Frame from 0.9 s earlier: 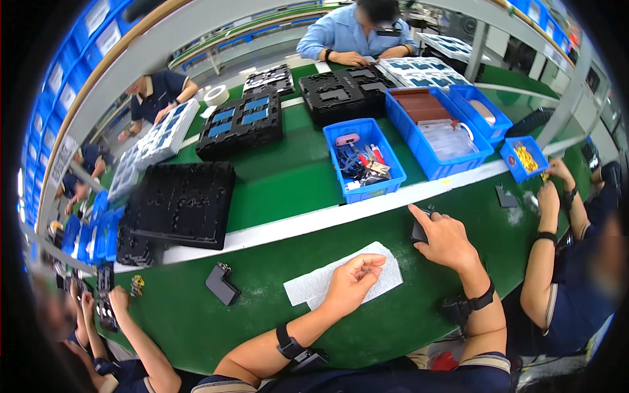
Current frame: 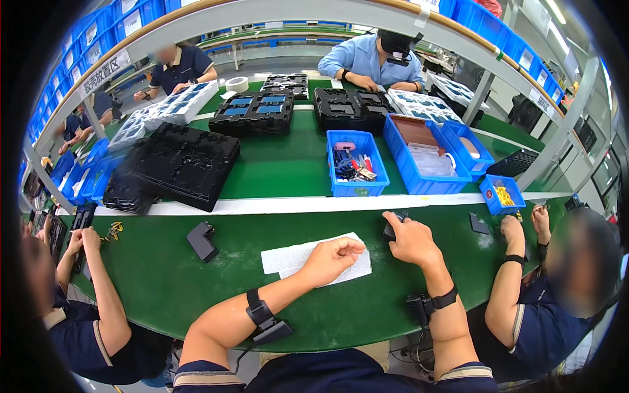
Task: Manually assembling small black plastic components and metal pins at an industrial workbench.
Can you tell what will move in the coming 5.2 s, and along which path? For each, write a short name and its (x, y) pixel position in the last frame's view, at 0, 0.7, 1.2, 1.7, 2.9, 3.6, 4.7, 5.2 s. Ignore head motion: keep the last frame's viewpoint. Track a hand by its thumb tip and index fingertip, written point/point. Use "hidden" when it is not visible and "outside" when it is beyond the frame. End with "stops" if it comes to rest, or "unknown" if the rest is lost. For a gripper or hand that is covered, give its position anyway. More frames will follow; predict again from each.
black plastic housing piece: (394, 228) (390, 232) (391, 227) (396, 227) (353, 251) (350, 252) (350, 253) (344, 254)
left hand: (354, 258)/(360, 249) (351, 264)/(358, 256) (348, 255)/(352, 244) (340, 252)/(344, 242) (341, 242)/(341, 239) (343, 245)/(343, 243) (337, 244)/(340, 242) (335, 245)/(336, 244)
right hand: (396, 242)/(386, 212) (398, 246)/(383, 223) (397, 241)/(386, 216) (400, 241)/(396, 210) (354, 238)/(355, 229) (353, 243)/(353, 237) (352, 242)/(351, 242) (346, 247)/(346, 243)

